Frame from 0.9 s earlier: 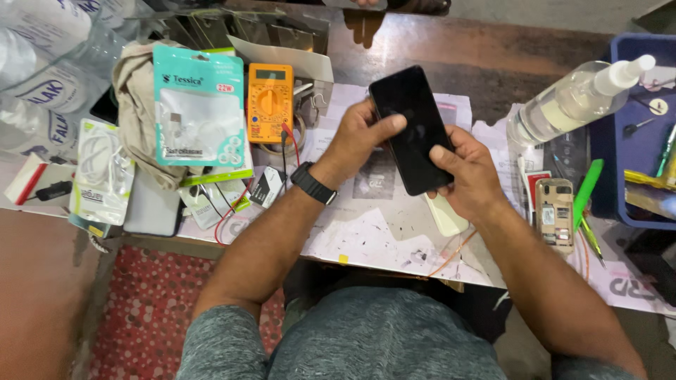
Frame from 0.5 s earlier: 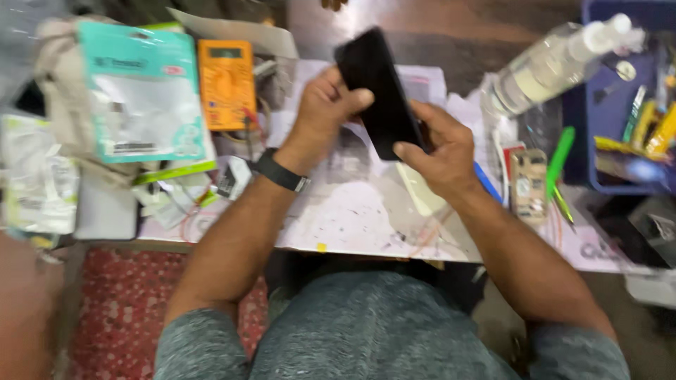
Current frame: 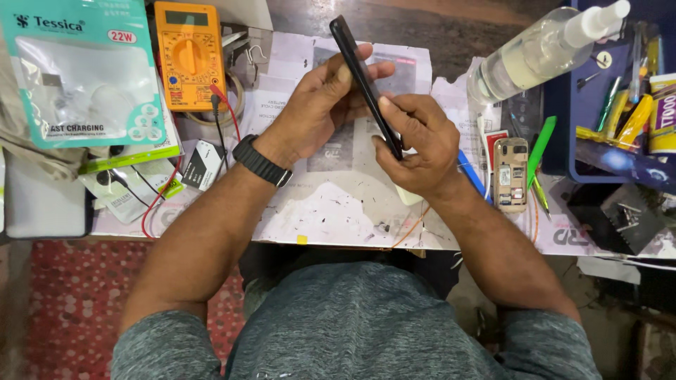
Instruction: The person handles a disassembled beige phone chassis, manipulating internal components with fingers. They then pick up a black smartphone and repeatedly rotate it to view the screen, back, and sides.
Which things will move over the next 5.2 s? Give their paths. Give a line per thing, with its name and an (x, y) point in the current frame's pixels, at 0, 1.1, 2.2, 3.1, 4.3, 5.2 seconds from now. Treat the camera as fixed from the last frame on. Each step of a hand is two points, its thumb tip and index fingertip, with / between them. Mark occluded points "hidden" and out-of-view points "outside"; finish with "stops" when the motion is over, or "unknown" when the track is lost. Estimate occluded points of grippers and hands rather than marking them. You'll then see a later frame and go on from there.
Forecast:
black smartphone: (367, 88) (347, 100) (342, 104) (355, 101) (378, 93) (392, 103)
left hand: (344, 69)/(371, 48) (305, 43)/(380, 68) (310, 49)/(371, 67) (313, 56)/(364, 59) (355, 67)/(348, 17) (356, 69)/(354, 42)
right hand: (377, 139)/(382, 100) (345, 184)/(402, 109) (342, 211)/(365, 127) (349, 173)/(374, 111) (424, 93)/(399, 112) (430, 113)/(372, 104)

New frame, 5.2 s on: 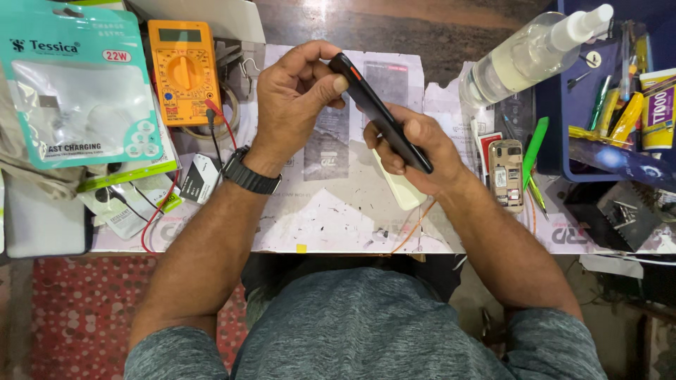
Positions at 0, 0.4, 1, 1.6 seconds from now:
right hand: (419, 122)/(362, 112) (410, 136)/(360, 125) (405, 138)/(360, 109) (393, 144)/(362, 98)

